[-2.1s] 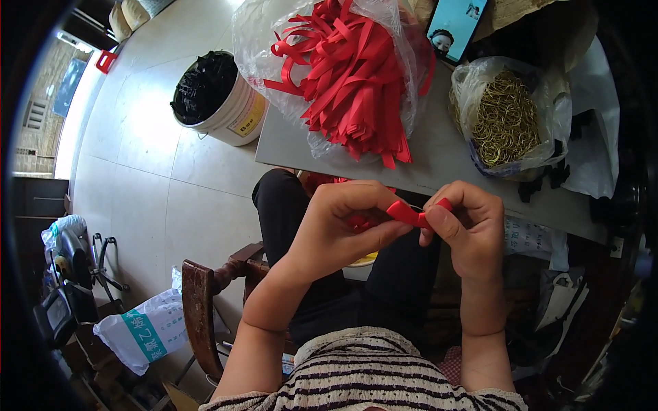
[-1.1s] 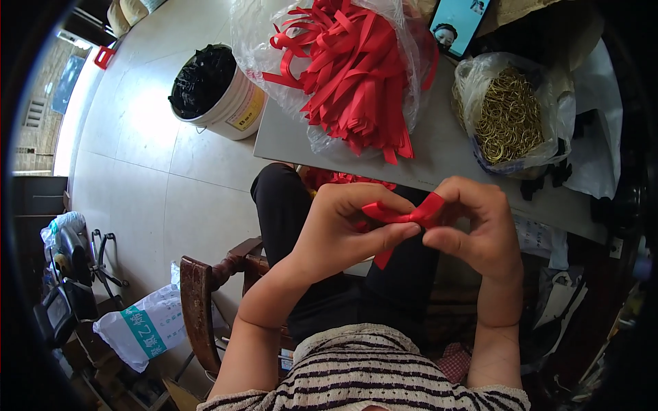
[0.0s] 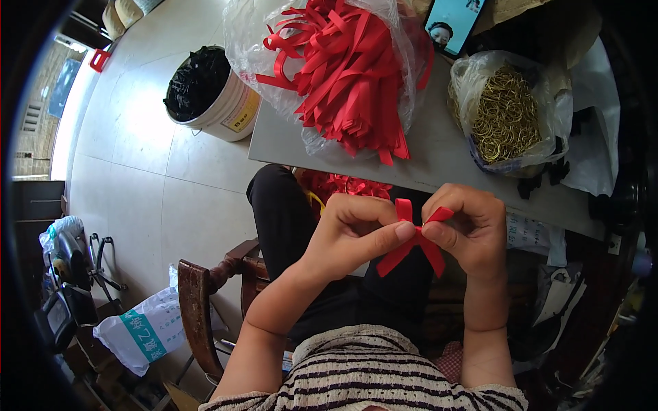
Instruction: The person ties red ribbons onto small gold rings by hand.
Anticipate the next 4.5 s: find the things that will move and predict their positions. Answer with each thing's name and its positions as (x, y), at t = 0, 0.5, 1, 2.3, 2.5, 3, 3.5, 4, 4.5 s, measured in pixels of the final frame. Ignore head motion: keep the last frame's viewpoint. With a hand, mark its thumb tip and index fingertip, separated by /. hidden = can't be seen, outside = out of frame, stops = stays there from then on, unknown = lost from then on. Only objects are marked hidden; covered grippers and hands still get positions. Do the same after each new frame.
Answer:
red ribbon bow with gold ring: (417, 233) (415, 255) hidden hidden hidden hidden hidden hidden hidden
red ribbon: hidden hidden hidden (401, 187) (409, 199) (362, 167) (386, 191) (383, 171) (392, 212)
left hand: (408, 230)/(396, 244) (399, 248)/(373, 264) (368, 211)/(356, 212) (396, 197)/(411, 190) (397, 210)/(412, 202) (350, 178)/(368, 167) (383, 194)/(400, 185) (371, 206)/(377, 162) (392, 228)/(390, 175)
right hand: (420, 231)/(433, 224) (421, 256)/(430, 251) (397, 149)/(405, 142) (410, 184)/(411, 162) (392, 184)/(379, 156) (379, 133)/(370, 120) (390, 179)/(394, 171) (385, 198)/(392, 169) (411, 208)/(408, 199)

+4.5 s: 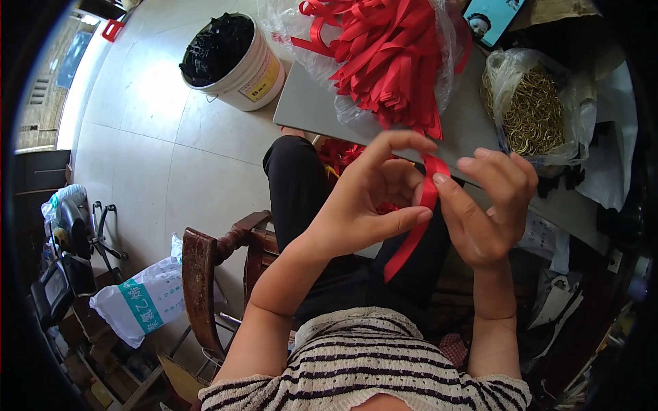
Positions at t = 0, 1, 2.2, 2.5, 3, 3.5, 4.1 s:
red ribbon: (430, 190) (423, 223) (431, 199) (472, 187) (474, 183) (424, 144) (457, 185)
small gold ring: hidden hidden hidden hidden (485, 170) (445, 189) (458, 160)
left hand: (430, 206)/(433, 152) (418, 198)/(427, 189) (429, 204)/(434, 195) (475, 194)/(478, 181) (472, 193)/(474, 183) (426, 143)/(422, 136) (458, 194)/(461, 183)
right hand: (446, 189)/(446, 178) (446, 208)/(450, 198) (559, 118)/(559, 120) (533, 155)/(533, 147) (488, 179)/(491, 160) (461, 201)/(468, 195) (471, 142)/(465, 140)

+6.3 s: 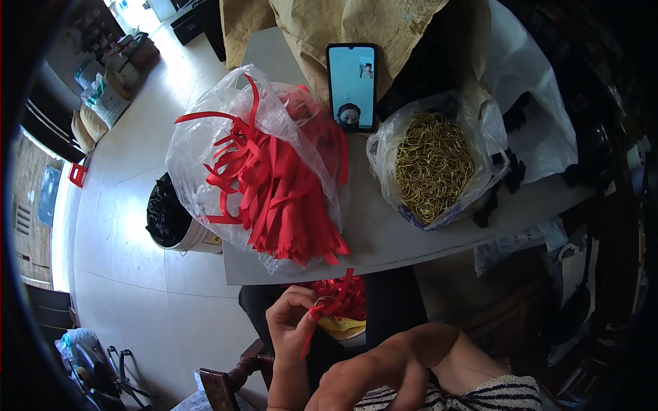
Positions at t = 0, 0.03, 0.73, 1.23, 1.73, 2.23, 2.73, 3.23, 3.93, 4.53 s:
red ribbon: (317, 310) (316, 310) (317, 312) (334, 317) (343, 319) (345, 321) (353, 318) (352, 306) (355, 314) (354, 312)
small gold ring: (322, 300) (322, 300) (324, 300) (335, 311) (340, 310) (345, 310) (350, 310) (349, 300) (350, 307) (349, 306)
left hand: (320, 312)/(314, 308) (319, 312)/(314, 307) (321, 313)/(316, 308) (334, 318)/(329, 313) (335, 325)/(331, 318) (341, 328)/(342, 316) (350, 322)/(352, 314) (355, 315)/(343, 306) (349, 327)/(345, 317) (349, 322)/(344, 319)
right hand: outside outside outside (337, 323)/(344, 310) (349, 318)/(354, 312) (353, 324)/(357, 314) (354, 326)/(359, 308) (351, 306)/(360, 297) (358, 308)/(366, 305) (355, 306)/(363, 305)

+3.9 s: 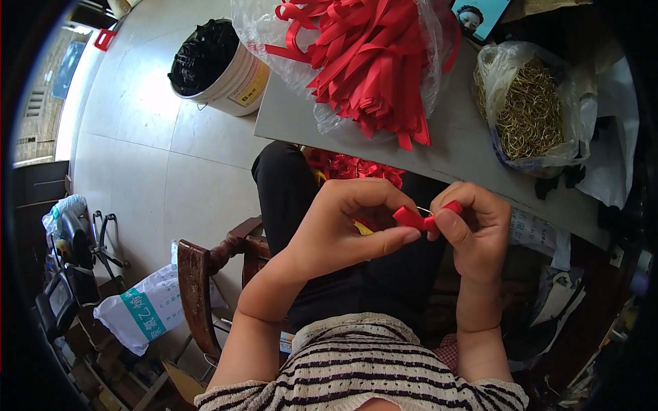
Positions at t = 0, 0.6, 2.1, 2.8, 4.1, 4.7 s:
red ribbon: hidden hidden hidden (419, 171) (414, 141) (423, 178)
red ribbon: hidden hidden hidden (406, 117) (347, 43) (347, 43)
left hand: (414, 235)/(412, 220) (410, 229)/(405, 223) (377, 190)/(372, 188) (415, 94)/(430, 101) (407, 144)/(424, 140) (419, 193)/(435, 174)
right hand: (436, 214)/(440, 215) (429, 210)/(435, 214) (428, 131)/(432, 134) (403, 253)/(406, 249) (417, 153)/(421, 131) (441, 164)/(442, 157)

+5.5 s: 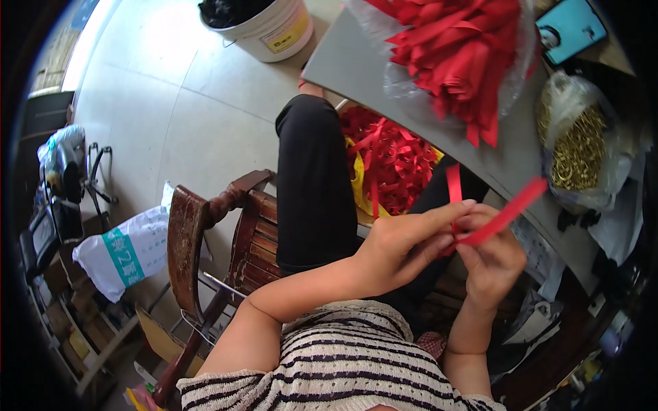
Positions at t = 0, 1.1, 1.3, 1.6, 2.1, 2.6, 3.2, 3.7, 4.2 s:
red ribbon: (468, 234) (438, 213) (452, 256) (457, 239) (444, 232) (486, 219) (530, 184) (514, 214) (510, 202)
small gold ring: hidden hidden hidden hidden hidden (605, 158) (552, 204) (534, 217) (515, 187)
left hand: (445, 230)/(468, 200) (428, 202)/(432, 200) (443, 248)/(454, 239) (462, 244)/(469, 224) (442, 233)/(452, 224) (485, 222)/(490, 214) (537, 194)/(535, 182) (519, 221)/(516, 215) (509, 203)/(503, 185)
right hand: (454, 245)/(463, 231) (464, 264)/(474, 254) (473, 248)/(482, 236) (474, 234)/(474, 225) (569, 170)/(572, 170) (608, 164)/(605, 168) (572, 239)/(567, 228) (546, 200)/(545, 199) (526, 220)/(529, 206)

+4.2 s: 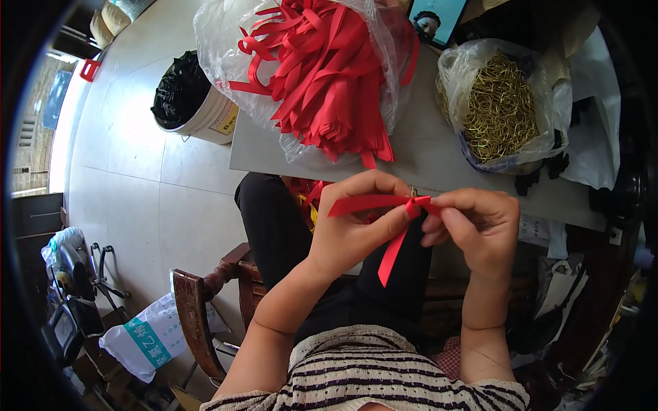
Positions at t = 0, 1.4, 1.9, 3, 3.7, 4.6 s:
red ribbon: (413, 207) (414, 221) (388, 225) (401, 222) (406, 218) (401, 243)
small gold ring: (413, 192) (413, 212) (383, 212) hidden hidden hidden
left hand: (413, 208)/(403, 195) (399, 232)/(404, 216) (376, 227)/(383, 218) (385, 221)/(386, 219) (398, 229)/(391, 220) (393, 240)/(359, 247)
right hand: (436, 216)/(434, 203) (420, 226)/(422, 217) (455, 226)/(405, 201) (412, 214)/(415, 212) (413, 211)/(416, 218) (411, 236)/(416, 237)

